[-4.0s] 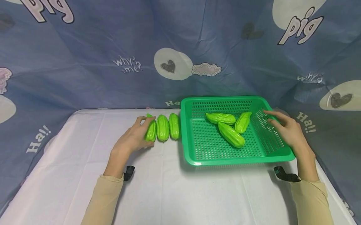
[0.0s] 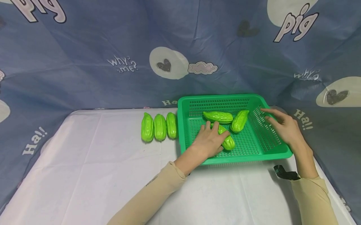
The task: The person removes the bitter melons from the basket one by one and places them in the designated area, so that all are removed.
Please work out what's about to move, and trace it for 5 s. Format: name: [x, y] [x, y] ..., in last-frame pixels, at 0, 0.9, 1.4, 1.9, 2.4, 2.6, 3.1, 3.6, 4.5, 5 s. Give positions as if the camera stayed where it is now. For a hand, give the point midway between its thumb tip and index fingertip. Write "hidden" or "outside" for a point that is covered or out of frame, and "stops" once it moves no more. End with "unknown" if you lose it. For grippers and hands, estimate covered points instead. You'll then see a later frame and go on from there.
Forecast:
green bitter melon: [225, 137] [220, 142] [218, 142] [215, 141] [215, 141] [214, 142] [213, 143] [213, 137] [201, 134] [197, 135]
left hand: [222, 140] [220, 146] [218, 146] [218, 146] [216, 146] [216, 147] [214, 146] [215, 143] [204, 139] [199, 140]

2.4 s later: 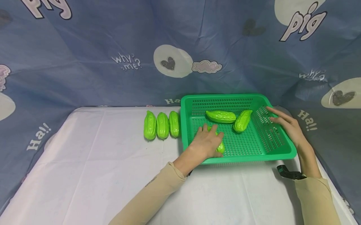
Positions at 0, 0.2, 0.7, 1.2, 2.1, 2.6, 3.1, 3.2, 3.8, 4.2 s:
green bitter melon: [217, 141] [217, 141] [216, 142] [216, 136] [203, 133] [200, 134] [200, 134] [200, 134] [196, 134] [197, 142]
left hand: [219, 145] [218, 146] [217, 145] [218, 142] [206, 138] [202, 139] [201, 139] [202, 139] [197, 138] [198, 141]

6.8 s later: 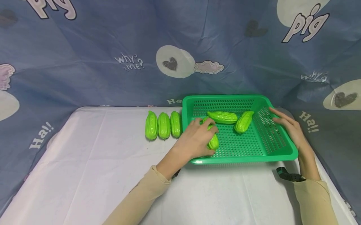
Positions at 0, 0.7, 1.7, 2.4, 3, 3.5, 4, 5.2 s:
green bitter melon: [211, 136] [192, 132] [174, 151] [176, 157] [176, 156] [183, 156] [183, 156] [178, 155]
left hand: [212, 142] [196, 137] [174, 157] [175, 164] [176, 162] [176, 156] [182, 161] [179, 161]

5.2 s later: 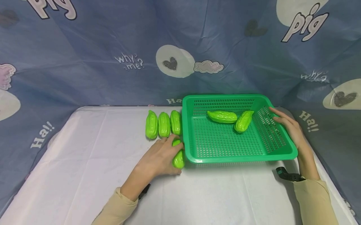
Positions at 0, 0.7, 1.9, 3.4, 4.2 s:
green bitter melon: [178, 154] [177, 154] [175, 146] stops
green bitter melon: [222, 117] [222, 117] [222, 117] [223, 117] [228, 122]
left hand: [179, 160] [180, 158] [210, 137] [214, 130] [218, 136]

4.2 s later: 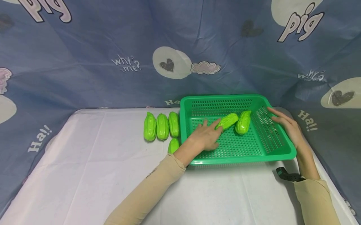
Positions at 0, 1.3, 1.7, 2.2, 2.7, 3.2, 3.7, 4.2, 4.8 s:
green bitter melon: [226, 122] [221, 119] [221, 120] [218, 121] [215, 132] [216, 131] [214, 139] [212, 141] [208, 141]
left hand: [216, 136] [216, 131] [215, 131] [212, 133] [208, 143] [214, 136] [210, 135] [218, 143] [215, 147]

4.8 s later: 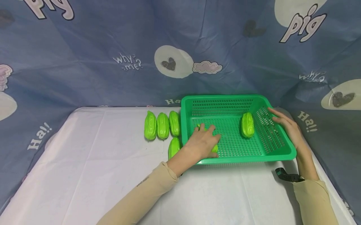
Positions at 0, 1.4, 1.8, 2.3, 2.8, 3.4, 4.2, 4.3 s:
green bitter melon: [209, 141] [208, 134] [196, 134] [176, 134] [164, 153] [162, 160] stops
left hand: [215, 147] [213, 141] [200, 141] [181, 142] [166, 154] [162, 162] stops

